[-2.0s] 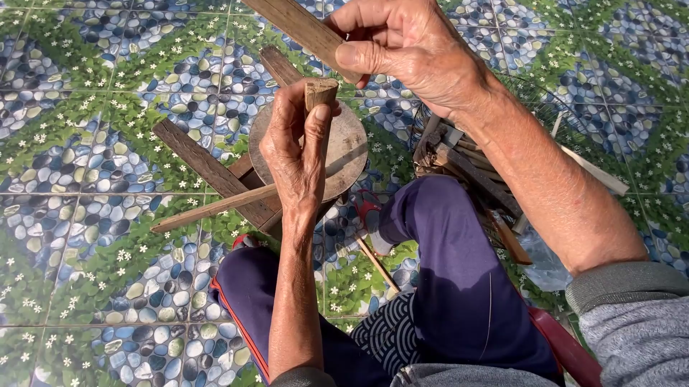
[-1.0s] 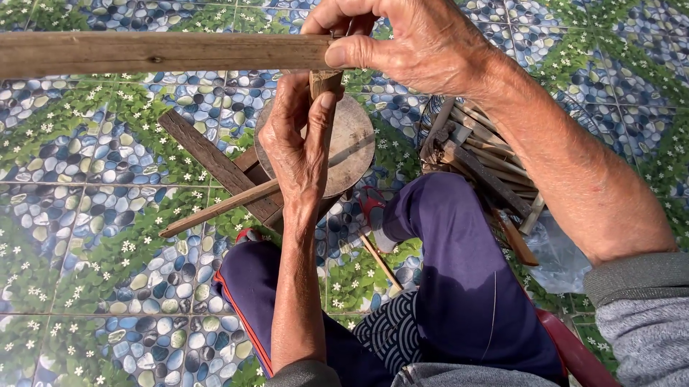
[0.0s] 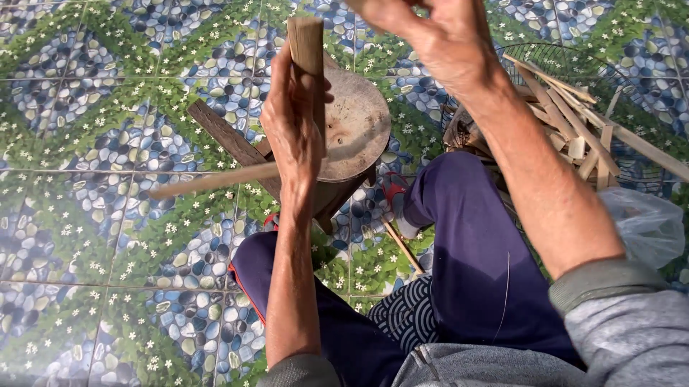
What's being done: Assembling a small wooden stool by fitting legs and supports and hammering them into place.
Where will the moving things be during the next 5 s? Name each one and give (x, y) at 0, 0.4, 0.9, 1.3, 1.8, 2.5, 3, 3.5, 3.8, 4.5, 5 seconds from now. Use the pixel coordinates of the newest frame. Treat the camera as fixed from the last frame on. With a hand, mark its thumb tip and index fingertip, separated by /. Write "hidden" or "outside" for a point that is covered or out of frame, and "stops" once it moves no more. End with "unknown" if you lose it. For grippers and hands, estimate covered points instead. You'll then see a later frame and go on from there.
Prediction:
long wooden slat with a nail: (307, 48) (369, 30) (389, 55) (379, 68) (276, 100) (277, 197) (277, 209) (276, 213) (283, 212) (280, 212) (273, 214)
L-shaped wooden leg assembly: (309, 86) (316, 126) (321, 140) (332, 127) stops
claw hammer with wooden handle: (516, 158) (516, 158) (516, 158) (516, 158) (516, 158) (496, 142) (527, 130) (483, 160) (430, 188) (420, 189) (411, 192)
left hand: (305, 78)/(290, 44) (342, 104)/(346, 84) (357, 121)/(348, 106) (361, 105)/(354, 86) (330, 116)/(317, 109) (295, 187)/(286, 177) (268, 210)/(269, 199) (273, 216)/(266, 210) (281, 217)/(273, 211) (279, 214)/(272, 208) (275, 214)/(269, 207)
right hand: (368, 0)/(376, 2) (410, 112)/(398, 105) (413, 122)/(400, 113) (408, 130)/(389, 124) (469, 106)/(474, 92) (503, 161)/(510, 143) (524, 140)/(525, 142) (485, 155)/(461, 154) (429, 180)/(412, 182) (418, 182)/(403, 184) (411, 194)/(399, 194)

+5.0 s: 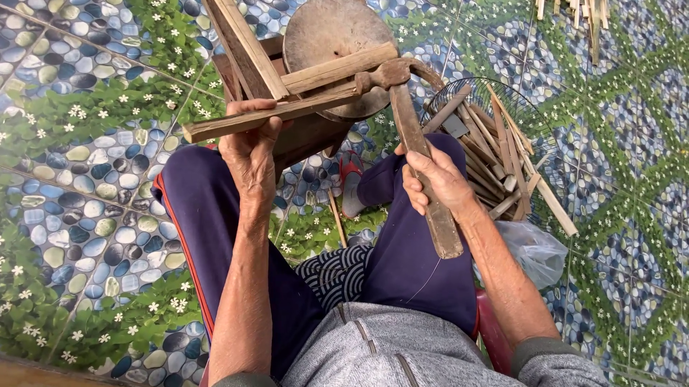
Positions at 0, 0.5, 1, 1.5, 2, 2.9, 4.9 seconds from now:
long wooden slat with a nail: (274, 112) (276, 113) (279, 111) (275, 112) (270, 110) (257, 107) (257, 105)
claw hammer with wooden handle: (416, 147) (427, 139) (420, 137) (413, 137) (429, 128) (409, 140) hidden
left hand: (279, 112)/(271, 103) (278, 112)/(272, 105) (280, 112)/(273, 103) (273, 110)/(268, 101) (269, 110)/(265, 98) (256, 104)/(253, 97) (223, 105)/(229, 93)
right hand: (408, 153)/(394, 151) (418, 141)/(404, 138) (410, 147)/(398, 142) (404, 149)/(390, 149) (418, 135)/(405, 133) (394, 154)/(384, 153) unknown

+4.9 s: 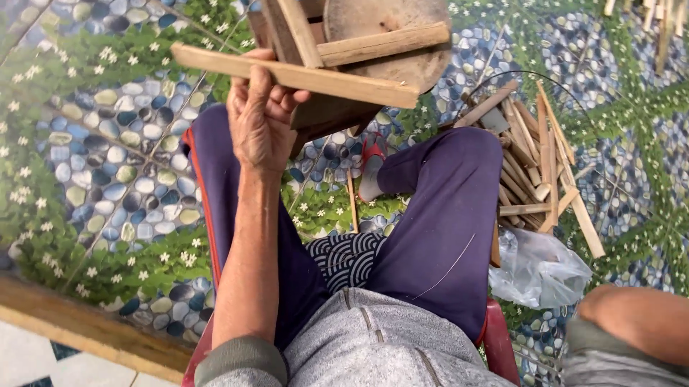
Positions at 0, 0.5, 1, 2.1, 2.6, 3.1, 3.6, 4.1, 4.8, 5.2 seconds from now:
long wooden slat with a nail: (295, 76) (296, 72) (295, 70) (334, 33) outside outside outside outside outside outside
left hand: (259, 72)/(266, 58) (256, 68)/(265, 53) (269, 68)/(276, 54) (327, 51)/(314, 30) (422, 50)/(415, 24) (415, 62)/(414, 38) (414, 58)/(426, 41) (419, 55)/(428, 43) (420, 56)/(428, 45) (411, 51)/(414, 31)

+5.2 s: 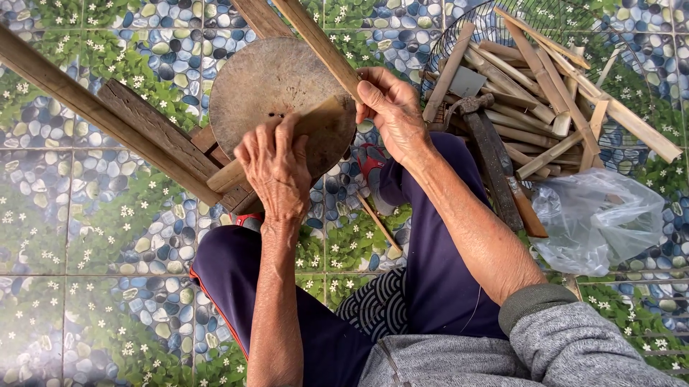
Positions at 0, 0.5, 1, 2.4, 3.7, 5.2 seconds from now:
long wooden slat with a nail: (304, 24) (283, 39) (292, 45) (285, 56) (292, 46) outside
L-shaped wooden leg assembly: (278, 143) (271, 145) (268, 149) (271, 153) (232, 125) (203, 143)
left hand: (303, 133)/(293, 116) (297, 135)/(287, 115) (295, 138)/(284, 121) (304, 144)/(287, 128) (234, 111)/(218, 96) (204, 112)/(207, 75)
right hand: (359, 87)/(354, 80) (344, 98)/(342, 79) (343, 113)/(340, 87) (340, 111)/(336, 89) (354, 92)/(354, 86) (183, 58)/(143, 20)

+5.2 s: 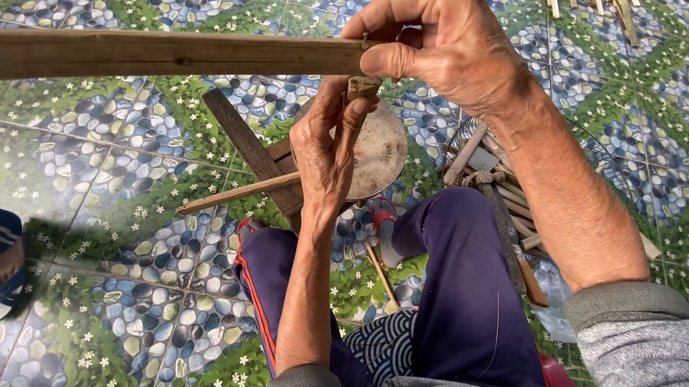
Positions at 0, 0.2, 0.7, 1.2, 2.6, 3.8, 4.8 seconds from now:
long wooden slat with a nail: (178, 54) (182, 53) (195, 64) (196, 59) (199, 48) (203, 45) hidden
left hand: (362, 100)/(364, 80) (360, 99)/(355, 66) (363, 96)/(355, 61) (364, 95)/(364, 70) (368, 97)/(356, 62) (366, 93)/(354, 64) (367, 91)/(349, 58)
right hand: (362, 64)/(348, 39) (363, 63)/(352, 42) (368, 62)/(357, 42) stops

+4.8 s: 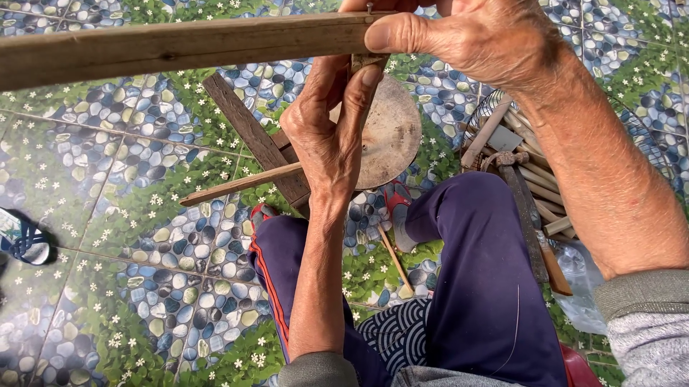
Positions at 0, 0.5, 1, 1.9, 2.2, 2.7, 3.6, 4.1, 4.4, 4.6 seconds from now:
long wooden slat with a nail: hidden hidden (180, 9) (167, 37) (193, 57) (182, 63) (207, 90) (304, 6) hidden hidden
L-shaped wooden leg assembly: (358, 102) (362, 98) (356, 84) (380, 101) (379, 107) (371, 108) (377, 109) (341, 89) hidden hidden
left hand: (370, 72)/(349, 34) (375, 70)/(354, 29) (363, 54)/(334, 3) (340, 32)/(304, 29) (341, 16)/(312, 35) (337, 16)/(306, 39) (331, 27)/(299, 50) (287, 27)/(283, 29) unknown

